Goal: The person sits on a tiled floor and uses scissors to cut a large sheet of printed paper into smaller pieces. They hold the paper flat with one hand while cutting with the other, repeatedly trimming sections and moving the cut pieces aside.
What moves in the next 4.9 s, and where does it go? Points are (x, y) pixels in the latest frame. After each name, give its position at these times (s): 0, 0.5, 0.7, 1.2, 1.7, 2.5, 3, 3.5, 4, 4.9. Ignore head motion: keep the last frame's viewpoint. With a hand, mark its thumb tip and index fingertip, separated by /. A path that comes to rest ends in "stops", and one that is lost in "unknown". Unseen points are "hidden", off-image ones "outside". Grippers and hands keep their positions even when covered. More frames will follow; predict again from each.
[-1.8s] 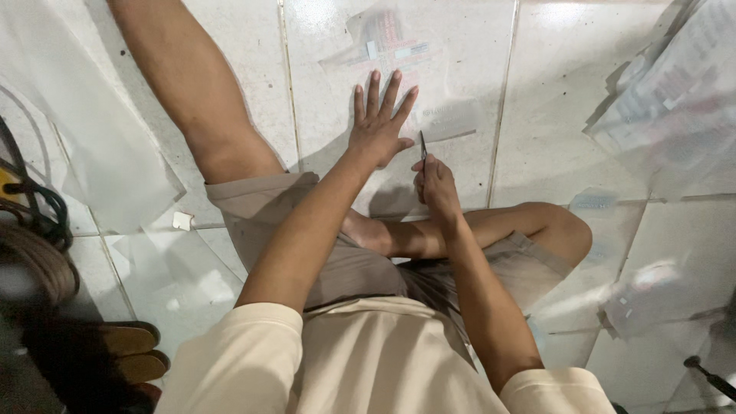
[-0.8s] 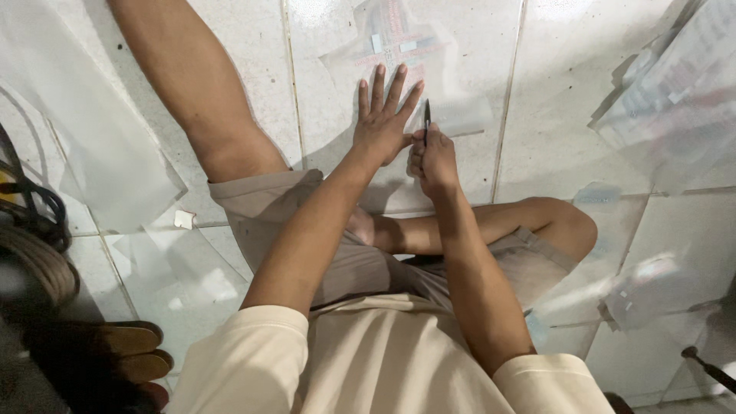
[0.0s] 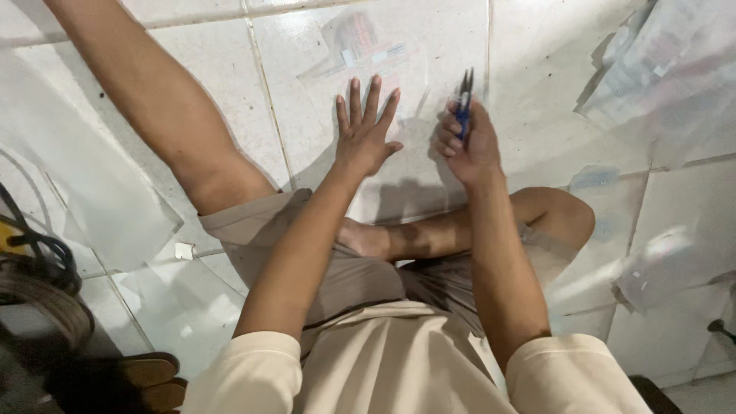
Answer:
blue-handled snip scissors: (463, 106) (499, 90) (563, 134) (690, 311) (608, 220) (430, 137) outside (692, 318) (608, 65) (699, 88)
translucent piece with pink print: (366, 67) (364, 65) (373, 78) (381, 91) (376, 87) (379, 79) outside (657, 274) stops
small translucent text cutout: (437, 113) (467, 100) (517, 133) (632, 279) (589, 233) (596, 232) stops
left hand: (400, 145)/(396, 90) (409, 148)/(398, 97) (390, 158)/(378, 110) (389, 178)/(373, 136) (388, 193)/(386, 156) (387, 204)/(386, 158) (369, 189)/(362, 184) (405, 201)/(397, 195) (438, 219)/(429, 212) (485, 154)/(480, 151)
right hand: (472, 94)/(455, 108) (487, 94)/(494, 105) (544, 130)/(545, 140) (666, 291)/(667, 295) (626, 234)/(617, 233) (418, 145)/(418, 148) outside (682, 306)/(673, 308) (601, 69)/(598, 85) (691, 86)/(705, 81)

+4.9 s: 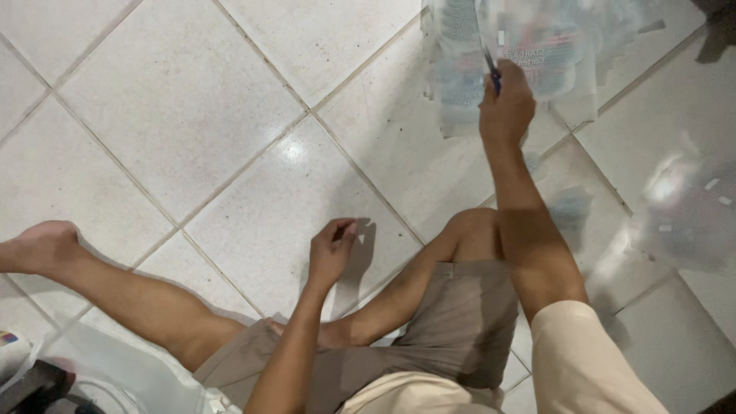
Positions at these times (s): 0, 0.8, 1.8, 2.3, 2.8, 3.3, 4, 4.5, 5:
blue-handled snip scissors: (493, 74) (349, 286) (390, 222) (367, 248) (365, 237) (356, 225) (345, 214) (336, 192) (314, 189)
large translucent printed sheet: (512, 69) (410, 158) (260, 189) (269, 189) (269, 188) (267, 191) stops
left hand: (353, 226)/(357, 222) (330, 117)/(300, 114) (239, 246)/(249, 252) (316, 217)/(307, 192) (321, 209)/(303, 185) (325, 208)/(306, 184) (332, 217)/(305, 182) (332, 218)/(298, 183) (332, 221)/(288, 186)
right hand: (486, 77)/(492, 67) (354, 273)/(343, 271) (386, 236)/(390, 221) (369, 244)/(360, 255) (368, 233)/(359, 247) (359, 222)/(356, 239) (354, 216)/(350, 233) (342, 190)/(352, 209) (317, 187)/(327, 204)

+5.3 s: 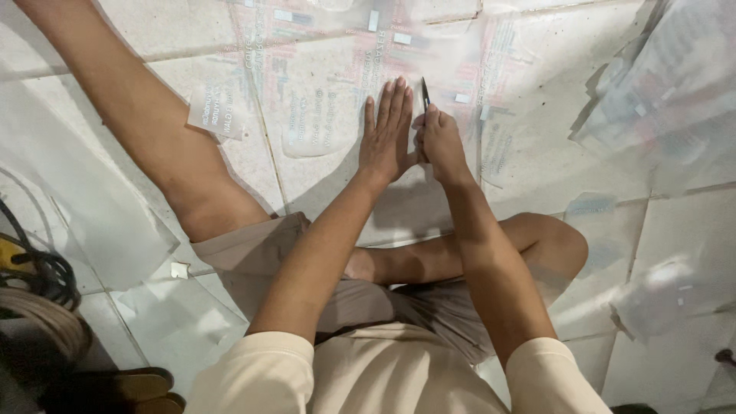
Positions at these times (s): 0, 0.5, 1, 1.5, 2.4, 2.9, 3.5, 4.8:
blue-handled snip scissors: (425, 98) (428, 82) (437, 74) (435, 82) (445, 134) (377, 180) (371, 158) (346, 112)
large translucent printed sheet: (362, 80) (359, 74) (360, 70) (350, 88) (356, 80) (376, 91) (375, 93) (367, 86)
left hand: (423, 153)/(408, 89) (418, 144)/(406, 89) (424, 146)/(410, 83) (420, 76)/(427, 34) (324, 86)/(321, 34) (354, 140)/(336, 91) (356, 158)/(336, 89) (356, 156)/(317, 86)
right hand: (435, 104)/(413, 126) (432, 85)/(415, 90) (446, 73)/(427, 89) (443, 89)/(424, 108) (452, 146)/(437, 160) (385, 182)/(369, 198) (379, 160)/(365, 179) (355, 115)/(360, 139)

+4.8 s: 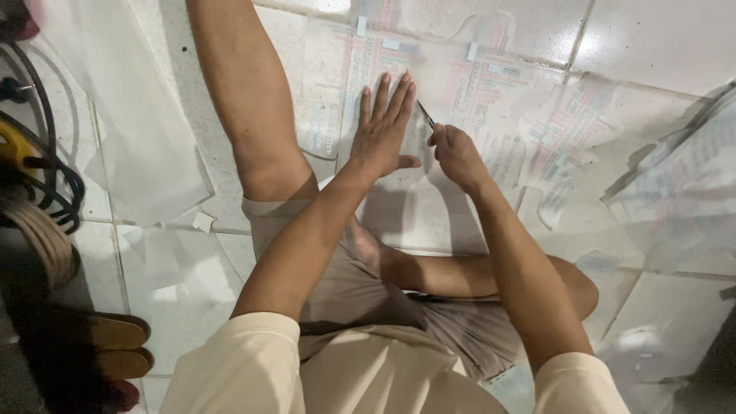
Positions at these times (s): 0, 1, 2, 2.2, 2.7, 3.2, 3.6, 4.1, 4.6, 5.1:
blue-handled snip scissors: (429, 118) (436, 72) (452, 226) (397, 206) (393, 203) (386, 187) (388, 181) (383, 162) (383, 151) (391, 139)
large translucent printed sheet: (458, 101) (461, 103) (460, 109) (460, 109) (461, 113) (470, 114) (472, 111) stops
left hand: (420, 162)/(412, 86) (416, 163)/(424, 92) (340, 137)/(336, 87) (338, 147)/(345, 74) (361, 155)/(368, 88) (367, 175)/(380, 98) stops
right hand: (438, 124)/(431, 148) (446, 77)/(431, 100) (457, 230)/(442, 237) (406, 217)/(392, 228) (399, 199)/(384, 215) (393, 187)/(378, 204) (393, 185)/(381, 203) (391, 168)/(378, 188) (392, 156)/(380, 174) (400, 141)/(403, 166)

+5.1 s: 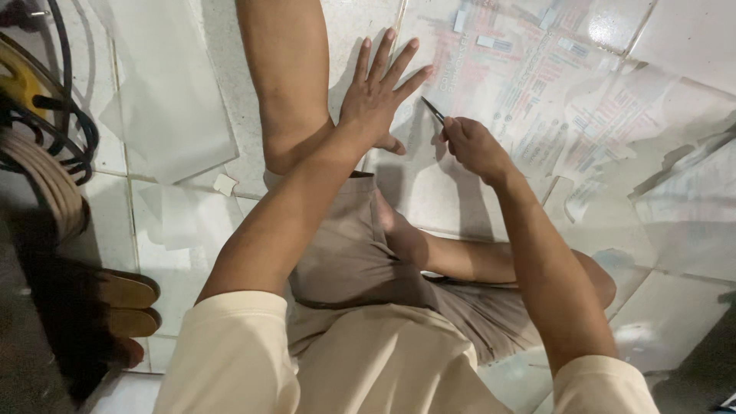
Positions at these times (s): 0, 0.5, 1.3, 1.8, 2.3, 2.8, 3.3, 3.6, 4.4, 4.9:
blue-handled snip scissors: (437, 114) (425, 101) (461, 112) (426, 116) (496, 190) (633, 350) (523, 211) (449, 203) (456, 152) (457, 141)
large translucent printed sheet: (520, 87) (523, 92) (532, 103) (536, 114) (536, 114) (536, 114) (531, 117) (521, 101) (517, 90) (517, 87)
small translucent text cutout: hidden hidden hidden (383, 148) (453, 179) (601, 312) (596, 307) stops
translucent piece with pink print: hidden hidden hidden hidden hidden hidden hidden (427, 57) (410, 42) (408, 42)
left hand: (403, 153)/(433, 67) (400, 153)/(431, 52) (409, 158)/(434, 54) (394, 118)/(407, 81) (385, 122)/(390, 113) (410, 137)/(421, 107) (442, 137)/(461, 101) (435, 132)/(446, 90) (442, 135)/(452, 85) (442, 140)/(452, 84)
right hand: (447, 117)/(445, 144) (438, 102)/(443, 124) (471, 121)/(462, 132) (422, 136)/(429, 126) (480, 204)/(482, 199) (617, 334)/(620, 345) (523, 229)/(515, 217) (459, 204)/(437, 210) (466, 159)/(444, 174) (465, 147)/(445, 166)

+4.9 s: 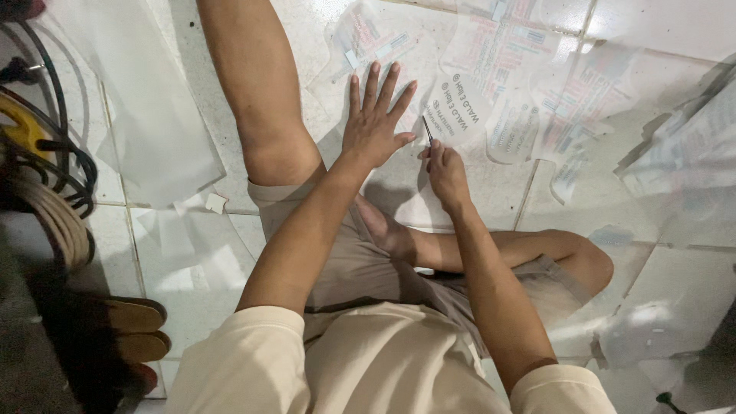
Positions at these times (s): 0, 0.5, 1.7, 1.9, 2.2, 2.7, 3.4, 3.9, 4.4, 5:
blue-handled snip scissors: (429, 135) (428, 124) (474, 97) (496, 116) (508, 142) (494, 139) (526, 402) (596, 356) (454, 186) (466, 173)
large translucent printed sheet: (483, 78) (481, 74) (527, 93) (527, 93) (527, 93) (527, 93) (527, 93) (527, 93) (522, 95) (495, 95)
small translucent text cutout: (457, 109) (457, 109) (437, 114) (446, 111) (445, 115) (470, 119) (530, 367) (525, 362) stops
translucent piece with pink print: (368, 48) (361, 53) (354, 62) (365, 60) (407, 71) (434, 107) (435, 128) (428, 104) (408, 90) (408, 90)
left hand: (415, 136)/(415, 81) (414, 136)/(414, 80) (409, 140)/(406, 90) (410, 140)/(407, 88) (418, 144)/(417, 96) (422, 158)/(426, 113) (429, 157)/(418, 110) (415, 155)/(412, 110) (481, 114)/(504, 88) (464, 137)/(471, 103)
right hand: (437, 139)/(422, 160) (435, 128)/(423, 148) (461, 94)/(453, 112) (486, 114)/(490, 123) (497, 140)/(497, 147) (492, 146)/(488, 146) (523, 382)/(523, 384) (598, 343)/(584, 337) (464, 182)/(443, 177) (474, 174)/(451, 183)

